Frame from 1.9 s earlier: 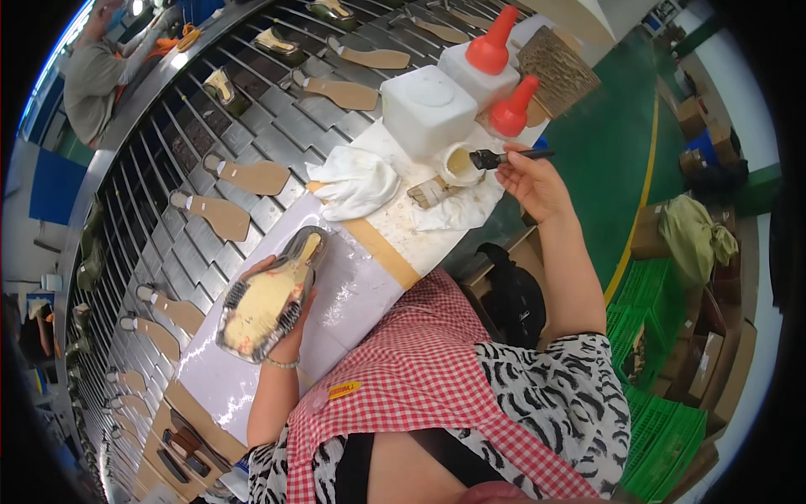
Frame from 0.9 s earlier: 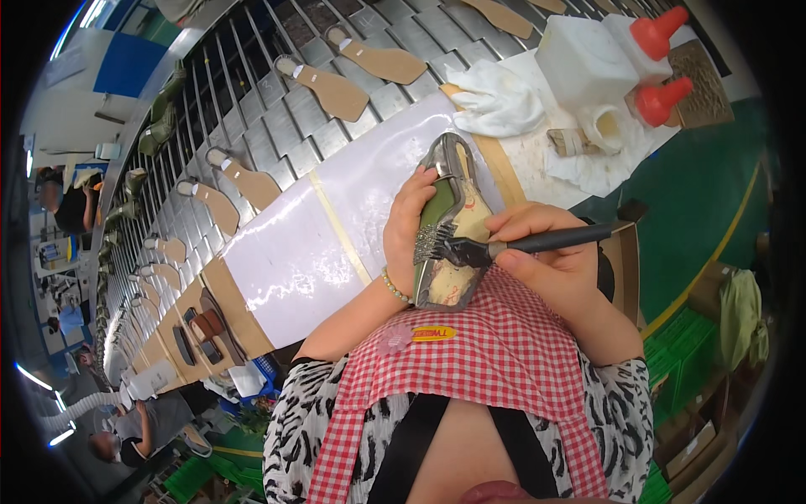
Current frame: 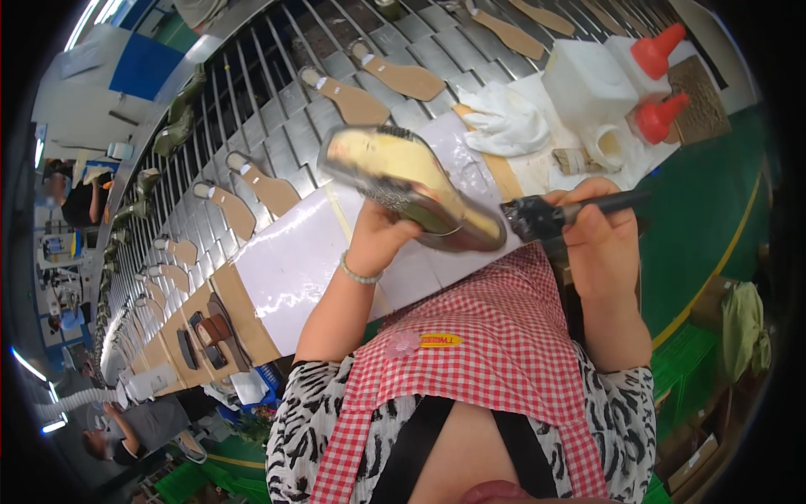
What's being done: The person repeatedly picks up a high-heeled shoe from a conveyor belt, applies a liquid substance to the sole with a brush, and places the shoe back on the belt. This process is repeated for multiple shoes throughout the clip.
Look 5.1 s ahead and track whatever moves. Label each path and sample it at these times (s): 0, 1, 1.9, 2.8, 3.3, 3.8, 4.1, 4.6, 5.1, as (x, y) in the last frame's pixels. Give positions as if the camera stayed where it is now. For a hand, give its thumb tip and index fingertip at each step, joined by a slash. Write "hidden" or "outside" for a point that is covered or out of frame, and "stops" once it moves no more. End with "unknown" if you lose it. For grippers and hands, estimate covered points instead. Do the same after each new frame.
black glue brush: (573, 210) (547, 254) (638, 149) (660, 166) (537, 271) (537, 296) (552, 283) (535, 219) (504, 226)
green high-heeled shoe on a last: (409, 186) (464, 245) (414, 226) (440, 224) (474, 239) (478, 243) (460, 230) (402, 261) (406, 267)
left hand: (428, 231)/(427, 174) (449, 308)/(480, 246) (378, 234)/(429, 211) (391, 195)/(458, 201) (450, 211)/(489, 211) (459, 222)/(491, 216) (427, 215)/(470, 204) (446, 277)/(386, 229) (445, 291)/(384, 240)
right hand: (576, 214)/(565, 197) (515, 270)/(522, 246) (629, 153)/(632, 148) (674, 178)/(664, 164) (519, 290)/(517, 268) (510, 310)/(519, 292) (539, 304)/(542, 278) (511, 224)/(513, 209) (482, 234)/(485, 222)

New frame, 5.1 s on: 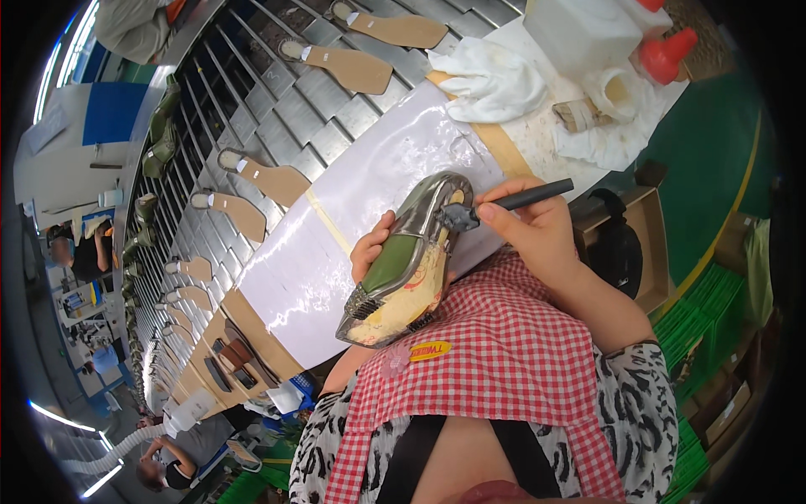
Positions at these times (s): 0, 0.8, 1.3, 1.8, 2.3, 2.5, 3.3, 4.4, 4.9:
black glue brush: (508, 203) (540, 194) (574, 206) (549, 124) (580, 144) (590, 159) (611, 161) (697, 140) (657, 109)
green high-heeled shoe on a last: (405, 261) (364, 235) (184, 63) outside stops
green high-heeled shoe on a last: (165, 110) (165, 110) (165, 110) (165, 110) (165, 110) (165, 110) (165, 110) (244, 144) (347, 241)
left hand: (453, 278)/(373, 239) (399, 251)/(349, 203) (169, 78)/(171, 62) outside (256, 121)/(258, 133) (312, 182)/(317, 189) (325, 189)/(322, 189) (149, 167)/(159, 147) (332, 264)/(324, 232)
right hand: (483, 215)/(485, 201) (524, 207)/(524, 187) (566, 219)/(564, 190) (543, 132)/(545, 119) (577, 149)/(572, 133) (585, 163)/(579, 142) (606, 159)/(603, 143) (683, 140)/(689, 131) (648, 123)/(655, 110)

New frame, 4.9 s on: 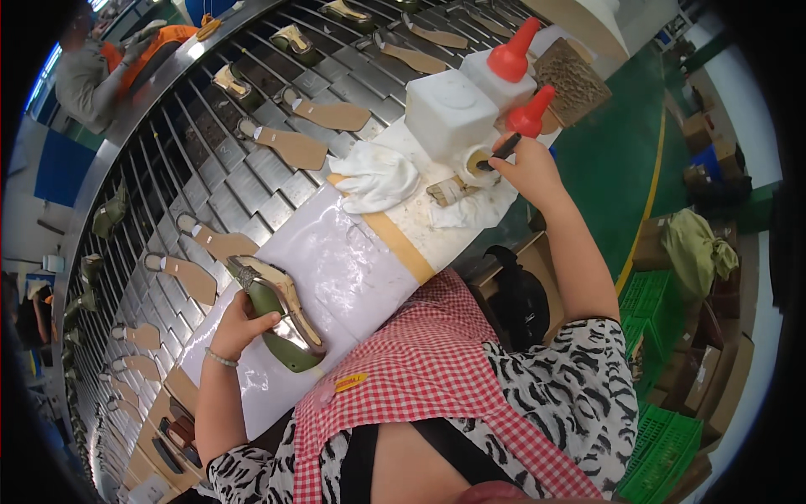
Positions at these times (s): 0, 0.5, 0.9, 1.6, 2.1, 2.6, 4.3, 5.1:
black glue brush: (501, 151) (512, 154) (504, 159) (413, 270) (408, 310) (421, 248) (507, 170) (510, 162)
green high-heeled shoe on a last: (277, 312) (262, 288) (272, 285) (349, 304) (356, 308) (301, 268) (352, 295) (308, 303)
left hand: (272, 312)/(262, 290) (259, 296)/(256, 269) (313, 283)/(281, 261) (369, 301)/(319, 263) (369, 299)/(327, 269) (321, 298)/(309, 257) (353, 327)/(353, 282) (277, 300)/(306, 277)
right hand: (495, 163)/(500, 153) (504, 163)/(505, 153) (519, 153)/(511, 165) (397, 292)/(394, 269) (387, 329)/(386, 310) (421, 249)/(412, 235) (494, 176)/(498, 164) (506, 161)/(506, 153)

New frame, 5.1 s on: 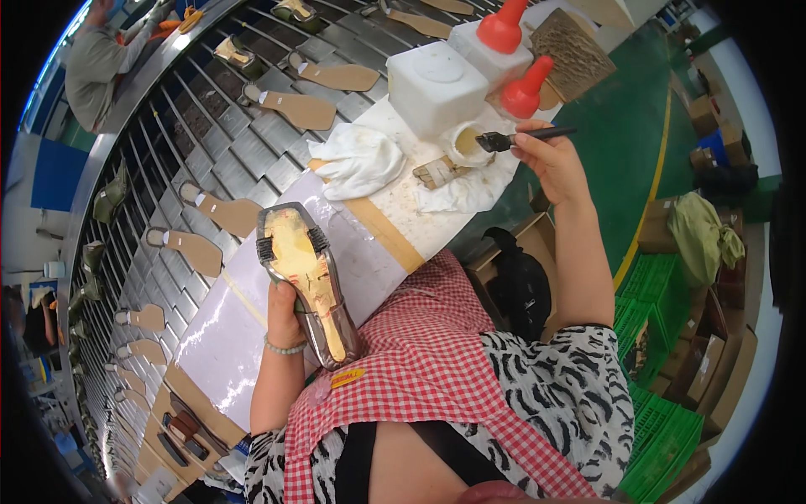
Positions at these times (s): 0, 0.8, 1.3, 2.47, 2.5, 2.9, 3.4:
black glue brush: (524, 137) (512, 187) (414, 290) (395, 249) (410, 244) (389, 260) (388, 279)
green high-heeled shoe on a last: (309, 282) (330, 272) (344, 279) (306, 314) (317, 312) (325, 318) (326, 318)
left hand: (272, 285)/(304, 258) (286, 247)/(327, 231) (306, 253)/(344, 239) (346, 315)/(301, 282) (355, 318)/(308, 286) (364, 330)/(298, 301) (364, 329)/(299, 302)
right hand: (520, 136)/(519, 127) (542, 174)/(516, 169) (397, 309)/(391, 287) (387, 259)/(385, 241) (386, 258)/(384, 241) (372, 272)/(372, 260) (367, 294)/(366, 279)

